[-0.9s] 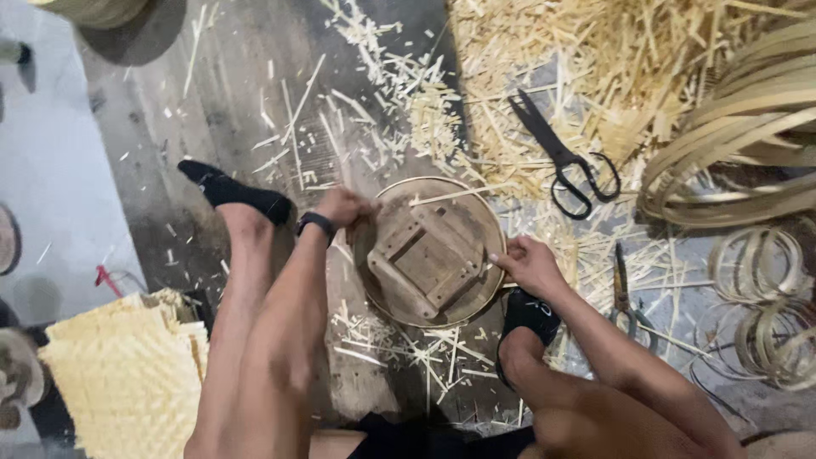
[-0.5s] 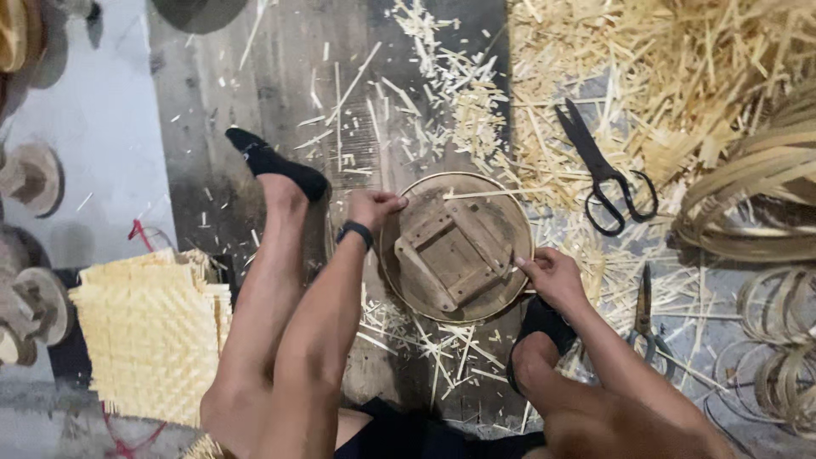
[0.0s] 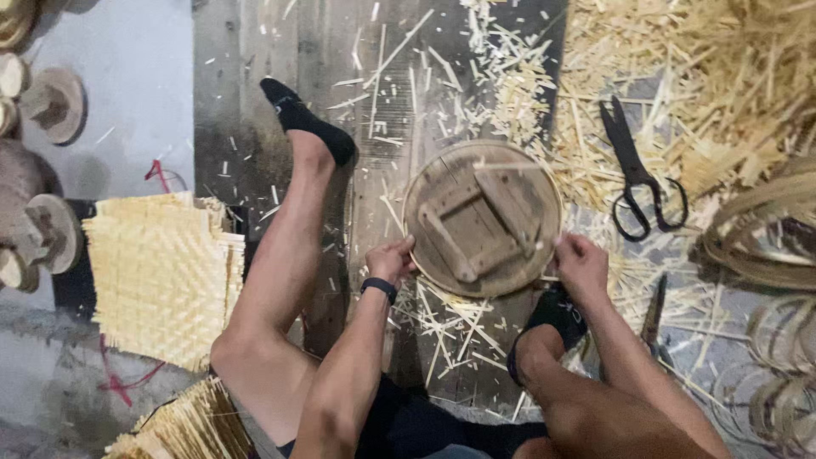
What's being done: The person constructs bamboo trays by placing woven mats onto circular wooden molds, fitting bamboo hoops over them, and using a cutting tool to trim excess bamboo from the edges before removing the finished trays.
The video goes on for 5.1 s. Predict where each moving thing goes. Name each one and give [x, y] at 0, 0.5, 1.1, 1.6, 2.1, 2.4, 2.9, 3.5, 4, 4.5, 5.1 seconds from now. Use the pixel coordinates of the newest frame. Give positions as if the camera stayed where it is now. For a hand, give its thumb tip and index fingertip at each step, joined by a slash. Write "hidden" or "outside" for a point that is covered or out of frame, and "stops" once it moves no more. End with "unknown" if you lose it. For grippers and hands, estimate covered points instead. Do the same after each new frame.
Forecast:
round wooden mold: [482, 221] [469, 208] [503, 199] [597, 236] [543, 216] [494, 216] [418, 254] [418, 254] hidden hidden hidden
round woven bamboo tray: [482, 219] [472, 208] [497, 196] [444, 189] outside stops
woven bamboo mat: [158, 280] [158, 280] [158, 280] [158, 280] [158, 280] [130, 287] [149, 274] outside [487, 204] [470, 209] [462, 215]
left hand: [410, 240]/[410, 244] [431, 269]/[429, 275] [438, 248]/[426, 218] [415, 244]/[423, 242] [410, 115]/[398, 98] [237, 226]/[206, 214] [257, 274]/[216, 266] [131, 283]/[112, 262] [451, 247]/[439, 225] [408, 216]/[392, 211] [403, 221]/[389, 210]
right hand: [556, 242]/[556, 246] [525, 248]/[531, 251] [470, 237]/[476, 215] [617, 270]/[594, 245] [600, 234]/[566, 213] [605, 204]/[575, 187] [547, 265]/[527, 267] [564, 253]/[556, 266] [573, 237]/[577, 231] [475, 255]/[479, 211] [475, 262]/[480, 218]

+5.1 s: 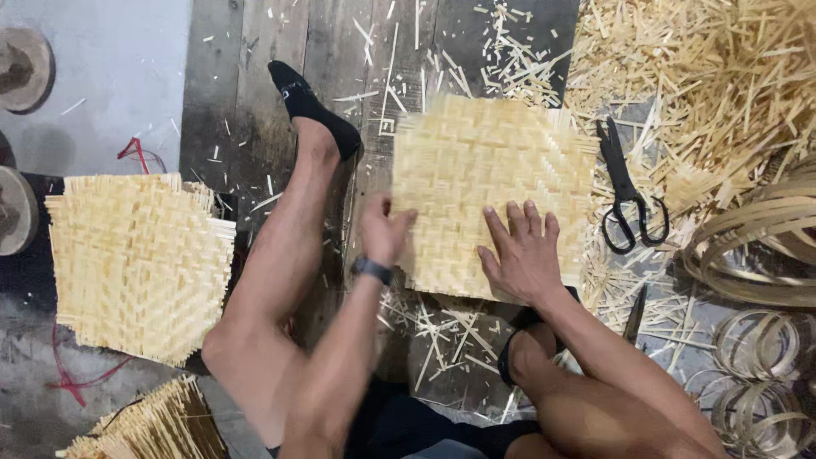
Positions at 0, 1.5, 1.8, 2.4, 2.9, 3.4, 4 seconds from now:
woven bamboo mat: [491, 198] [482, 215] stops
thin bamboo hoop: hidden outside [663, 147] [538, 213] [526, 284] [491, 180] [475, 193]
left hand: [411, 210]/[397, 197] [473, 198]/[468, 171] [414, 161]/[465, 156] [362, 173]/[370, 210] [423, 174]/[402, 208] [360, 191]/[383, 206] [380, 193]/[380, 194]
right hand: [482, 252]/[491, 210] outside outside/[790, 266] [742, 161]/[707, 208] [654, 192]/[685, 236] [633, 178]/[590, 188] [559, 205]/[565, 194]

